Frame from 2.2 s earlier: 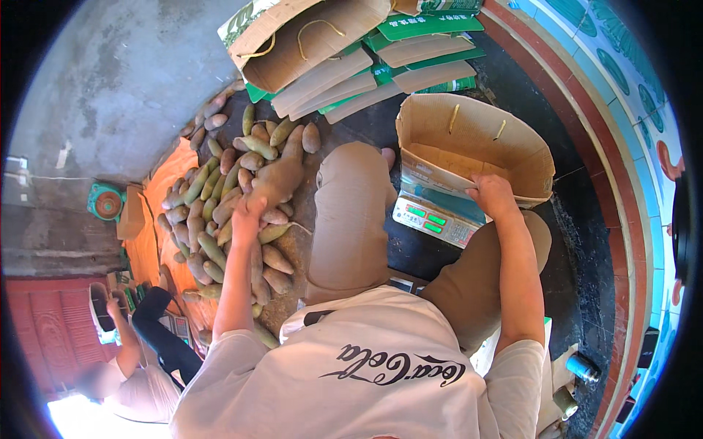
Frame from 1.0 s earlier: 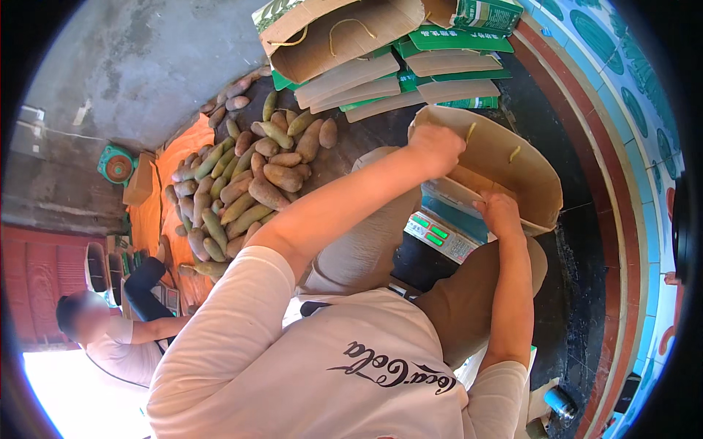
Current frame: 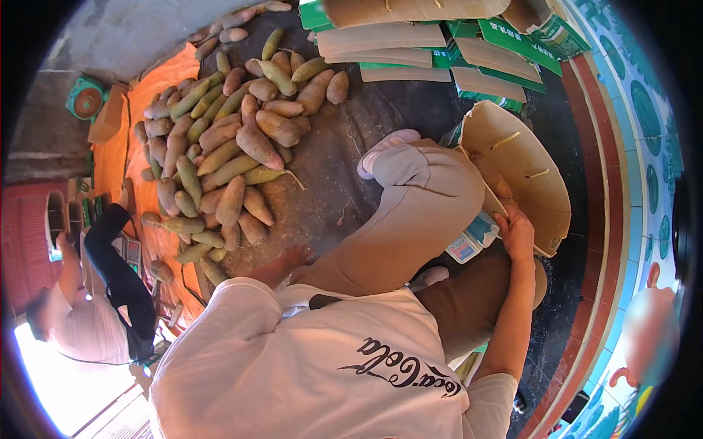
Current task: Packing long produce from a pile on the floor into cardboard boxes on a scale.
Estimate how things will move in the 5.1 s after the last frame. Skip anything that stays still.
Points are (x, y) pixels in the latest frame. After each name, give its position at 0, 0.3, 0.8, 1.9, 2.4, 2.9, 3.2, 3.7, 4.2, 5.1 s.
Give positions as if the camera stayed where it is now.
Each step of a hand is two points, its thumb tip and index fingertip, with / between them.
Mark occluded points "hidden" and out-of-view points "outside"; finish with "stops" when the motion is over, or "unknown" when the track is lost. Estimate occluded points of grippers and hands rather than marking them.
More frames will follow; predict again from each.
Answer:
long green tuber: hidden hidden hidden hidden (301, 170) (436, 79) (500, 157) hidden hidden hidden
left hand: (312, 263)/(317, 251) (320, 272)/(324, 263) (329, 276)/(328, 270) (326, 265)/(317, 263) (287, 170)/(276, 181) (413, 63)/(390, 67) (508, 144)/(488, 115) (437, 102)/(439, 85) (267, 194)/(263, 190) (245, 207)/(228, 192)
right hand: (502, 219)/(508, 212) (506, 220)/(513, 214) (510, 227)/(515, 220) (504, 224)/(512, 219) (494, 215)/(499, 212) (489, 210)/(493, 206) (489, 209)/(492, 205) (491, 210)/(495, 205) (491, 211)/(498, 203) (505, 221)/(513, 214)

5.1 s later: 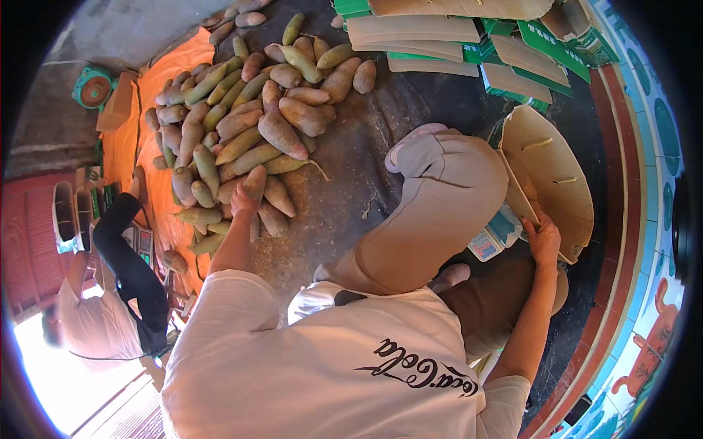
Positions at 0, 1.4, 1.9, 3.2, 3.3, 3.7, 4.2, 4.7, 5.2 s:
oval brown tuber: (253, 185) (309, 189) (304, 187) (495, 145) (505, 142) stops
left hand: (259, 200)/(242, 184) (314, 193)/(297, 186) (304, 197)/(295, 187) (513, 150)/(513, 126) (521, 157)/(523, 132) unknown
right hand: (528, 222)/(536, 215) (525, 223)/(534, 220) (518, 213)/(527, 211) (517, 209)/(513, 203) (516, 209)/(512, 203) (516, 208)/(518, 203) (517, 209)/(522, 204) (521, 214)/(526, 207) (523, 214)/(530, 208)

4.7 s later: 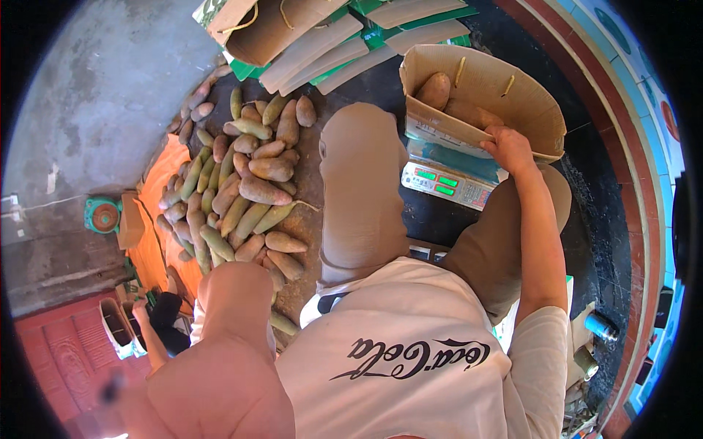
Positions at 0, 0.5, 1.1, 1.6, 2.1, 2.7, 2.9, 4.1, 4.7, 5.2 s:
large pink-tipped tuber: (265, 192) (265, 192) (265, 192) (265, 192) (263, 200) (272, 198) (270, 201) (406, 50) (477, 110) (465, 111)

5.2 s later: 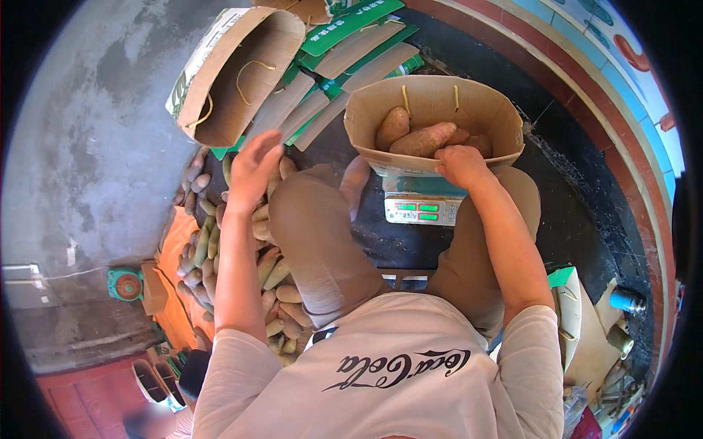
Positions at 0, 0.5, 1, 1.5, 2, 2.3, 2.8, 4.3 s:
slender brown tuber: (295, 313) (295, 313) (296, 313) (305, 314) (310, 307) (308, 315) (317, 308) (341, 300)
left hand: (282, 151)/(281, 135) (309, 290)/(306, 288) (328, 311)/(309, 303) (328, 317)/(308, 315) (326, 312)/(312, 316) (316, 314)/(315, 324) (321, 300)/(325, 309) (334, 297)/(331, 295)
right hand: (442, 170)/(446, 164) (450, 168)/(454, 160) (455, 165)/(459, 154) (458, 164)/(462, 154) (467, 164)/(471, 155) (463, 166)/(469, 157) (463, 166)/(469, 158) (453, 170)/(457, 157)

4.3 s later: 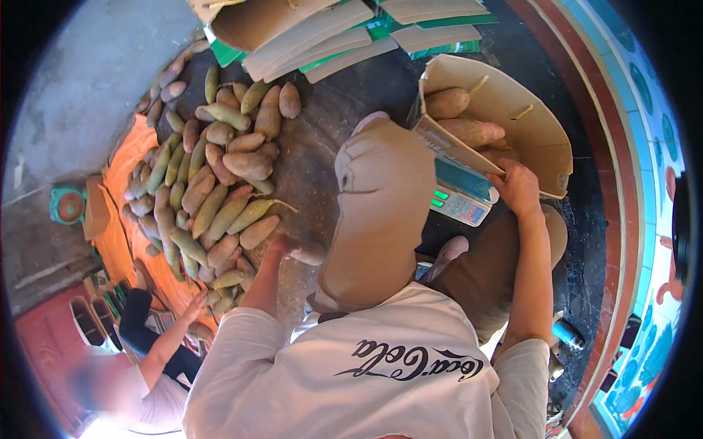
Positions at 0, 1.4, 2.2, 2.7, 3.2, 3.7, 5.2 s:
slender brown tuber: (304, 254) (497, 148) stops
tapered brown tuber: (259, 232) (259, 232) (259, 232) (259, 232) (259, 230) (271, 238) (419, 75)
left hand: (301, 251)/(297, 249) (469, 76)/(462, 64) (268, 240)/(266, 240) (268, 245)/(254, 238) (272, 243)/(255, 227) (289, 242)/(286, 231) (375, 51)/(353, 35)
right hand: (493, 177)/(500, 165) (483, 171)/(486, 165) (490, 176)/(497, 169) (497, 178)/(504, 169) (499, 179)/(506, 172) (502, 180)/(510, 174) (478, 179)/(483, 172)

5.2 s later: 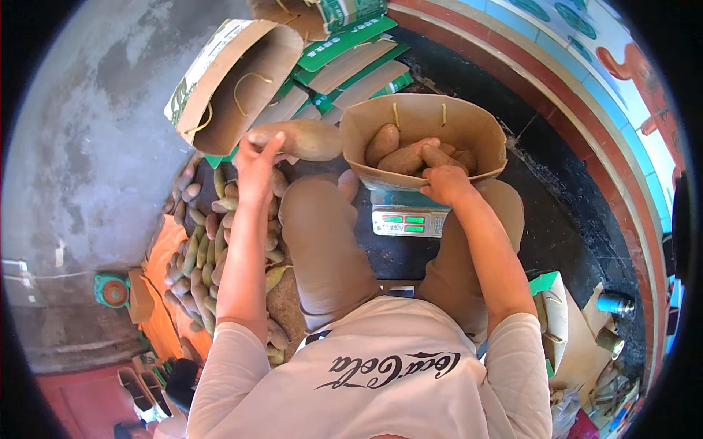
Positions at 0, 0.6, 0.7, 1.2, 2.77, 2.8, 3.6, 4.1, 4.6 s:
tapered brown tuber: (299, 139) (456, 153) stops
green and white cardboard box with green flaps: (550, 322) (550, 322) (550, 322) (550, 322) (550, 322) (550, 322) (528, 332) (527, 323) (529, 324)
left hand: (280, 135)/(270, 129) (386, 123)/(384, 117) (363, 125)/(366, 117) (257, 213)/(262, 209) (301, 283)/(303, 283) (302, 286)/(304, 287) (302, 288)/(307, 290) (299, 287)/(300, 287) (301, 287)/(301, 284)
right hand: (427, 192)/(433, 185) (425, 189)/(429, 183) (424, 188)/(430, 181) (425, 166)/(437, 165) (522, 140)/(516, 142) (527, 145)/(521, 147) (515, 277)/(528, 273) (509, 307)/(516, 307) (511, 305)/(520, 308)

